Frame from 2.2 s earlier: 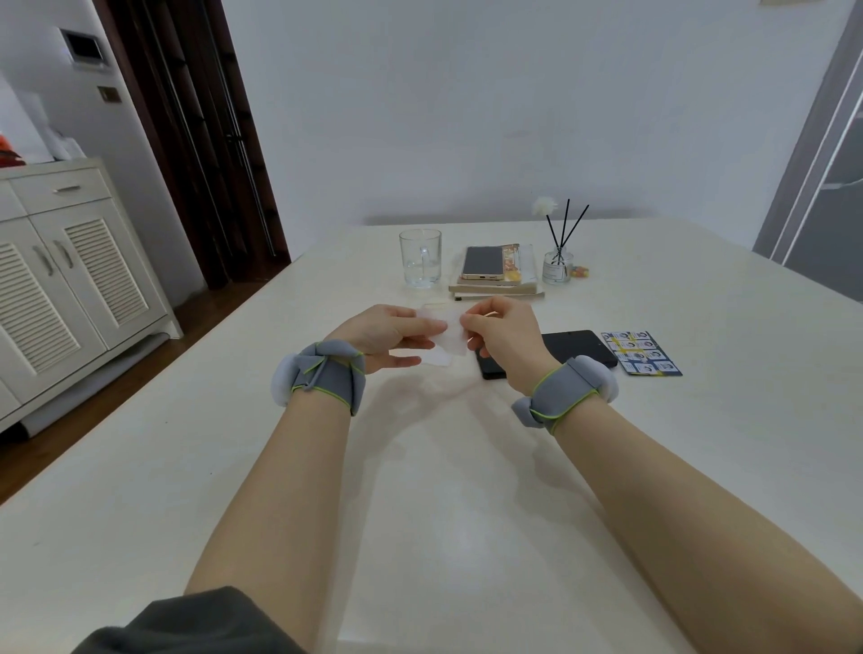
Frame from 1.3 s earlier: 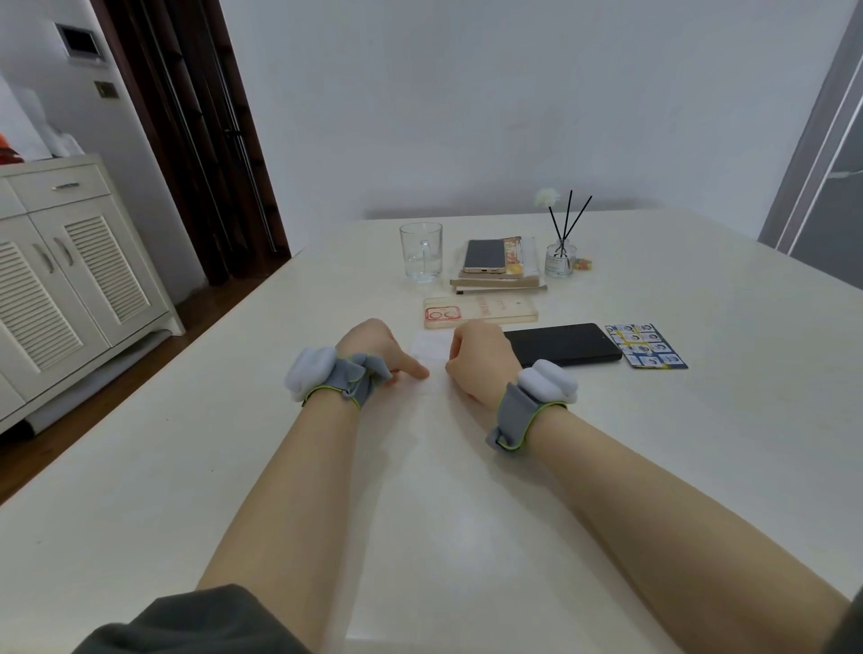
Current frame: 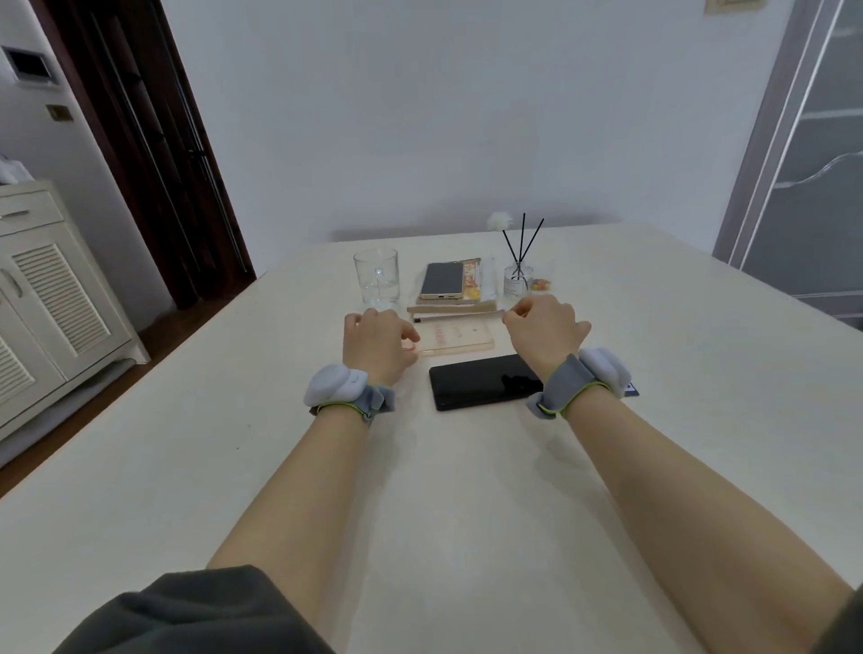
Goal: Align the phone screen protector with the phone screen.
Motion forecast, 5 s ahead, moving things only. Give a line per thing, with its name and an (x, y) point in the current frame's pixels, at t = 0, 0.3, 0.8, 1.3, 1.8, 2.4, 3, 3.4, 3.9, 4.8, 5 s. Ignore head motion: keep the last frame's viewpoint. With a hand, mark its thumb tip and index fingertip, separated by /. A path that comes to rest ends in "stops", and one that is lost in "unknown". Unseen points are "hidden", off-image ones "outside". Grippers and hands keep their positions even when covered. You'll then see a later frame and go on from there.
clear phone screen protector: (461, 328) (466, 331) (469, 329) (473, 292) (473, 287) (488, 375) (494, 377) (495, 380) stops
left hand: (417, 343)/(420, 336) (416, 344)/(413, 343) (419, 340)/(417, 340) (414, 286)/(414, 292) (403, 274)/(417, 273) (418, 351)/(399, 330) (430, 360)/(408, 336) (431, 363)/(411, 340) (432, 367)/(414, 343) stops
right hand: (517, 311)/(506, 321) (522, 316)/(512, 326) (525, 313)/(516, 321) (534, 316)/(525, 302) (532, 292)/(526, 290) (553, 360)/(554, 349) (566, 363)/(570, 362) (568, 363)/(570, 363) (567, 367)/(566, 360) (568, 367)/(568, 364) (569, 369)/(571, 367)

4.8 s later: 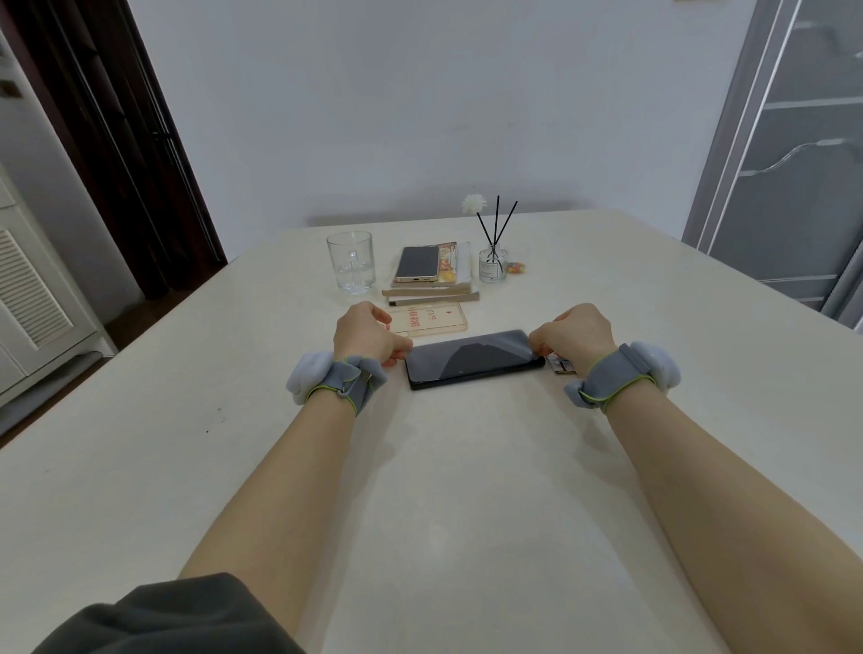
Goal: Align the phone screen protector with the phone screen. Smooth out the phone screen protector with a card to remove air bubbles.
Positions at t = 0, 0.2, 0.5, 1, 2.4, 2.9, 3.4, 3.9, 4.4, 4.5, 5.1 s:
blue, white and yellow patterned card: (561, 364) (561, 364) (561, 364) (561, 364) (561, 364) (561, 364) (561, 364) (561, 364) (561, 364) (561, 364) (551, 341)
left hand: (411, 346)/(393, 323) (410, 346)/(393, 324) (410, 346)/(394, 323) (401, 337)/(393, 323) (485, 370)/(481, 338) (485, 375)/(484, 338) (485, 374)/(485, 337) (398, 341)/(405, 333) (425, 349)/(416, 331) (443, 367)/(431, 330) (464, 369)/(464, 340)
right hand: (541, 344)/(541, 341) (542, 346)/(544, 344) (541, 346)/(547, 345) (545, 337)/(549, 338) (549, 332)/(528, 325) (550, 331)/(529, 333) (551, 331)/(529, 331) (518, 330)/(497, 326) (536, 325)/(516, 318) (554, 330)/(544, 322) (553, 336)/(551, 330)

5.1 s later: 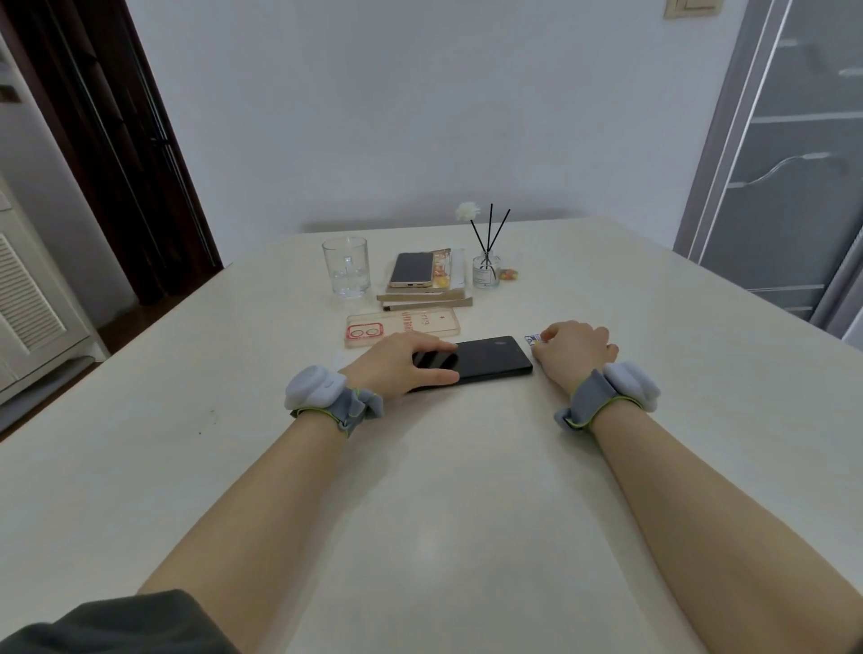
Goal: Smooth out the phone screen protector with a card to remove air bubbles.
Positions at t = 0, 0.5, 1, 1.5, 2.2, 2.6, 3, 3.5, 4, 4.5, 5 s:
blue, white and yellow patterned card: (534, 341) (564, 340) (547, 322) (547, 321) (508, 337) (486, 340) (483, 340) (493, 335) (480, 339) (497, 336) (470, 340)
right hand: (544, 342)/(542, 336) (568, 330)/(571, 298) (548, 305)/(548, 313) (556, 308)/(548, 320) (506, 324)/(516, 321) (498, 328)/(502, 326) (497, 327)/(498, 325) (509, 324)/(509, 323) (499, 327)/(500, 327) (521, 325)/(519, 323) (495, 329)/(499, 329)

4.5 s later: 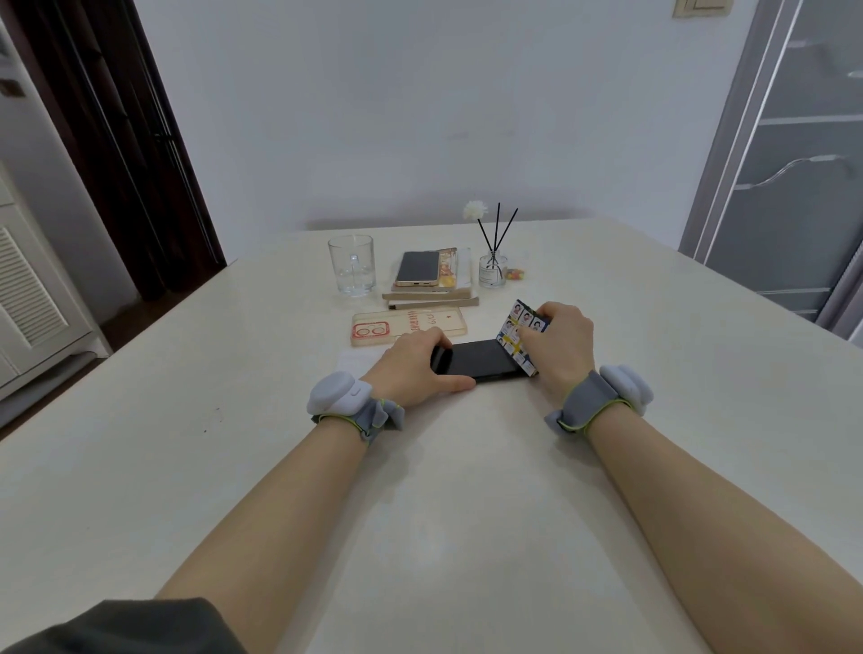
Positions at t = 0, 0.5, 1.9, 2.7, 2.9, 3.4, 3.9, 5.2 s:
blue, white and yellow patterned card: (522, 337) (499, 341) (489, 343) (492, 338) (481, 342) (511, 337) (511, 338) (511, 328)
right hand: (529, 326)/(528, 324) (503, 329)/(507, 329) (489, 331)/(494, 332) (490, 327)/(493, 328) (483, 329)/(484, 330) (518, 325)/(518, 325) (517, 327)/(519, 328) (519, 323)/(517, 319)

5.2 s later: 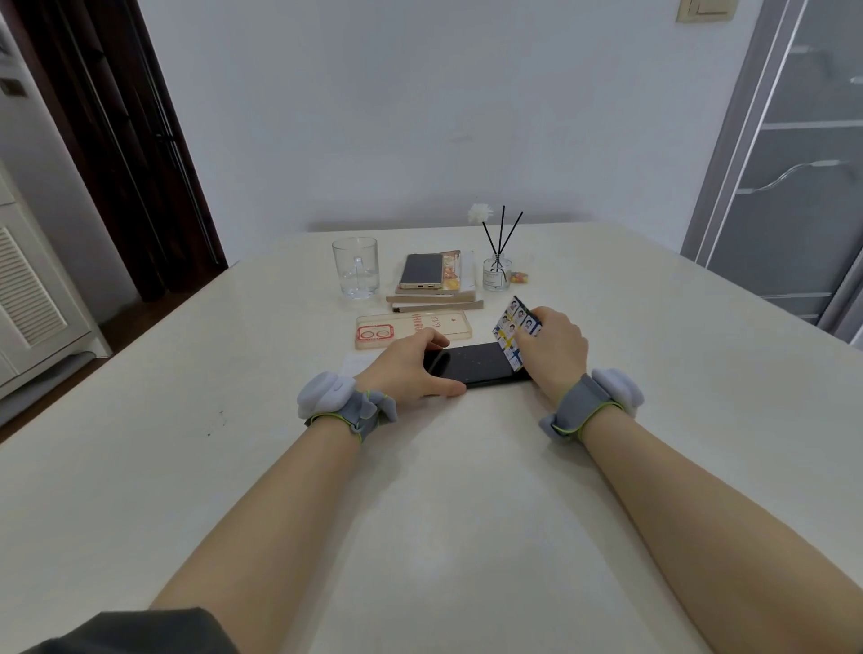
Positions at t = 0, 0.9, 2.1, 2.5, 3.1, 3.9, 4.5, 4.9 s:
blue, white and yellow patterned card: (516, 332) (516, 330) (492, 325) (490, 326) (504, 330) (501, 332) (513, 332) (501, 331)
right hand: (525, 326)/(523, 323) (526, 324)/(527, 320) (510, 330)/(499, 316) (510, 330)/(498, 316) (519, 327)/(510, 317) (511, 331)/(503, 322) (522, 334)/(513, 325) (516, 335)/(504, 321)

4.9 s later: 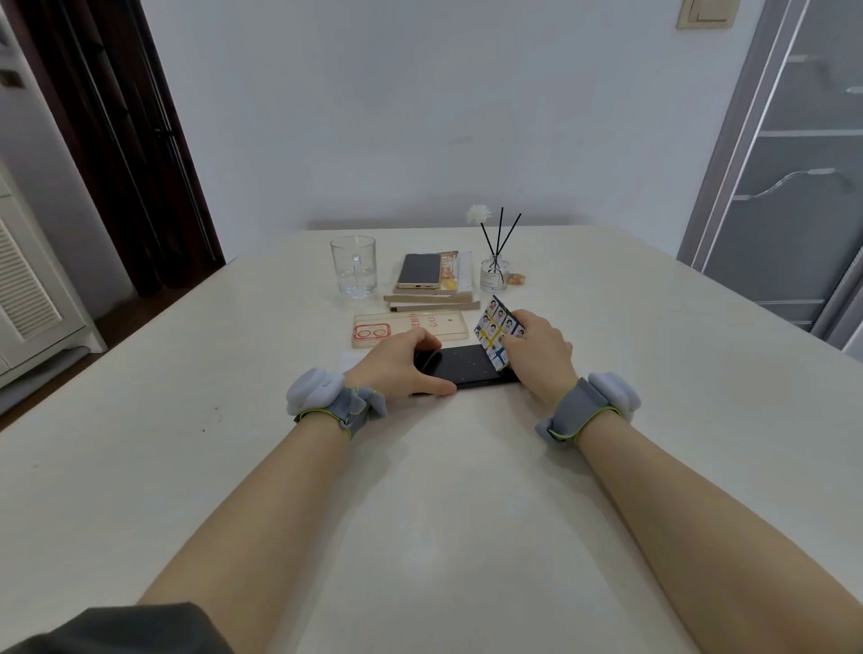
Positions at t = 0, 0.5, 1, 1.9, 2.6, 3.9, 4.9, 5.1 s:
blue, white and yellow patterned card: (498, 332) (490, 334) (482, 337) (477, 338) (483, 329) (479, 333) (482, 338) (459, 344)
right hand: (513, 336)/(501, 322) (504, 335)/(495, 324) (492, 335)/(487, 326) (487, 338)/(483, 332) (495, 332)/(488, 323) (490, 331)/(482, 328) (493, 331)/(487, 332) (469, 342)/(466, 338)

